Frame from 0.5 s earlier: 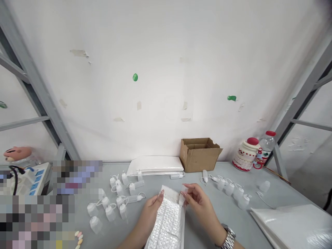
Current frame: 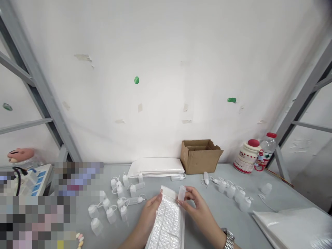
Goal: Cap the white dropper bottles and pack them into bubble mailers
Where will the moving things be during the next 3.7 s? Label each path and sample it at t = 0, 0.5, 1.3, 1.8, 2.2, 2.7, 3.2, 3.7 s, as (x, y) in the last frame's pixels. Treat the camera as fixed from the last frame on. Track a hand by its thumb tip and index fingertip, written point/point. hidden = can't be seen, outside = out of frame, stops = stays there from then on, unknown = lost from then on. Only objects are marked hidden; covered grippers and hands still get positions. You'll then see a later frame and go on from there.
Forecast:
white bubble mailer: (167, 221) (170, 220) (172, 229) (168, 223) (170, 226) (169, 223) stops
white dropper bottle: (182, 194) (185, 187) (187, 210) (180, 203) hidden hidden hidden hidden
left hand: (166, 192)/(171, 197) (165, 192)/(170, 197) (180, 219)/(177, 210) (169, 194)/(170, 207) (171, 195)/(169, 211) (167, 193)/(168, 206) (162, 190)/(164, 195) (163, 190)/(165, 196)
right hand: (180, 199)/(180, 191) (186, 191)/(182, 188) (184, 214)/(184, 216) (182, 195)/(182, 201) (180, 203)/(179, 204) (182, 197)/(178, 205) (202, 186)/(195, 183) (206, 185)/(199, 186)

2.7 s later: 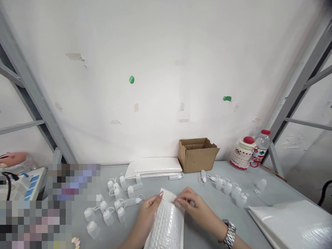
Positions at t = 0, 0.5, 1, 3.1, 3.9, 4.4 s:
white dropper bottle: (219, 184) (219, 184) (219, 184) (188, 191) hidden hidden
left hand: (164, 193)/(166, 206) (160, 190)/(162, 194) (161, 190)/(163, 196) unknown
right hand: (179, 196)/(176, 204) (199, 184)/(193, 181) (204, 183)/(196, 184) (197, 181)/(194, 184) (167, 210)/(172, 228) (174, 205)/(171, 213)

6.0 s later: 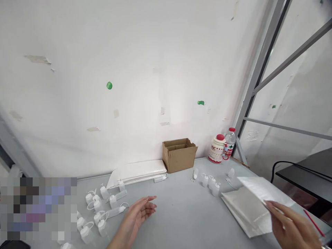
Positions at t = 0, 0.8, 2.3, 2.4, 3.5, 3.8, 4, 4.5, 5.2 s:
white bubble mailer: (267, 194) (256, 194) (248, 193) stops
white bubble mailer: (138, 171) (138, 171) (144, 153) (155, 180) (155, 217) (155, 217) (156, 217) (153, 217) (154, 214)
white dropper bottle: (216, 190) (216, 190) (216, 190) (216, 190) (203, 185) (162, 187) (163, 194) hidden hidden
left hand: (148, 197)/(155, 197) (149, 198)/(155, 199) (138, 190)/(146, 190) (126, 188)/(141, 184) (155, 206)/(155, 204) (158, 213)/(157, 210) (160, 217)/(158, 213) (149, 197)/(150, 212) (147, 195)/(150, 208)
right hand: (266, 218)/(259, 207) (250, 216)/(249, 209) (160, 166)/(159, 170) (163, 184)/(166, 192) (206, 182)/(206, 185) (168, 181)/(164, 185) (168, 184)/(165, 188) (160, 195)/(164, 205) (206, 173)/(209, 177)

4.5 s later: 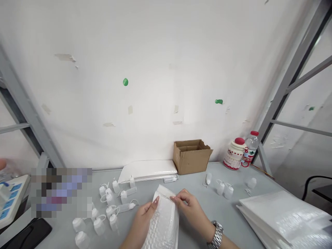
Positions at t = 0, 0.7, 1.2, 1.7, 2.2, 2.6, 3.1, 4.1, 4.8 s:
white bubble mailer: (163, 220) (164, 217) (168, 221) (170, 222) (166, 222) (164, 219) (167, 219) (167, 224) (169, 215)
white dropper bottle: (220, 187) (222, 189) (185, 194) (183, 198) hidden hidden hidden hidden hidden
white dropper bottle: (228, 192) (228, 192) (228, 192) (228, 192) (228, 192) (217, 189) (203, 186) hidden hidden
left hand: (159, 198)/(160, 213) (158, 196)/(160, 210) (164, 203)/(162, 218) (165, 204)/(160, 221) (163, 203)/(162, 218) (159, 197)/(161, 213) (161, 199)/(161, 216) (166, 205)/(163, 220) (170, 211)/(171, 207)
right hand: (171, 197)/(174, 208) (222, 179)/(225, 184) (193, 179)/(193, 187) (189, 184)/(190, 193) (171, 204)/(180, 221) (205, 175)/(207, 174) (204, 178)/(203, 183) (168, 210)/(175, 227) (177, 198)/(173, 202)

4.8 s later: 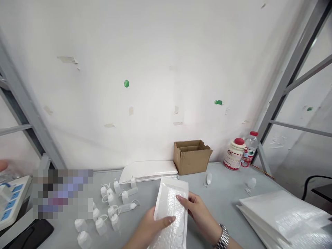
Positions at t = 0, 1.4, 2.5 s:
white bubble mailer: (170, 214) (311, 188) (291, 201)
left hand: (171, 210)/(172, 207) (162, 197)/(172, 206) (165, 199)/(173, 207)
right hand: (178, 197)/(174, 202) (299, 229)/(287, 215) (256, 205)/(266, 205)

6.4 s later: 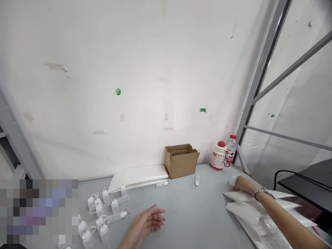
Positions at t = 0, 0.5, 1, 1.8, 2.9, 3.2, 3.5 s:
white bubble mailer: (139, 175) (139, 175) (139, 175) (139, 175) (138, 173) (137, 175) (155, 158)
white dropper bottle: (233, 181) (233, 180) (230, 178) (226, 175) (222, 176) stops
left hand: (158, 203)/(163, 211) (158, 204)/(163, 212) (158, 202)/(164, 212) (158, 203)/(163, 212) (157, 203)/(164, 212) (157, 203)/(162, 210) (146, 198)/(149, 191)
right hand: (232, 186)/(233, 184) (235, 175)/(235, 177) unknown

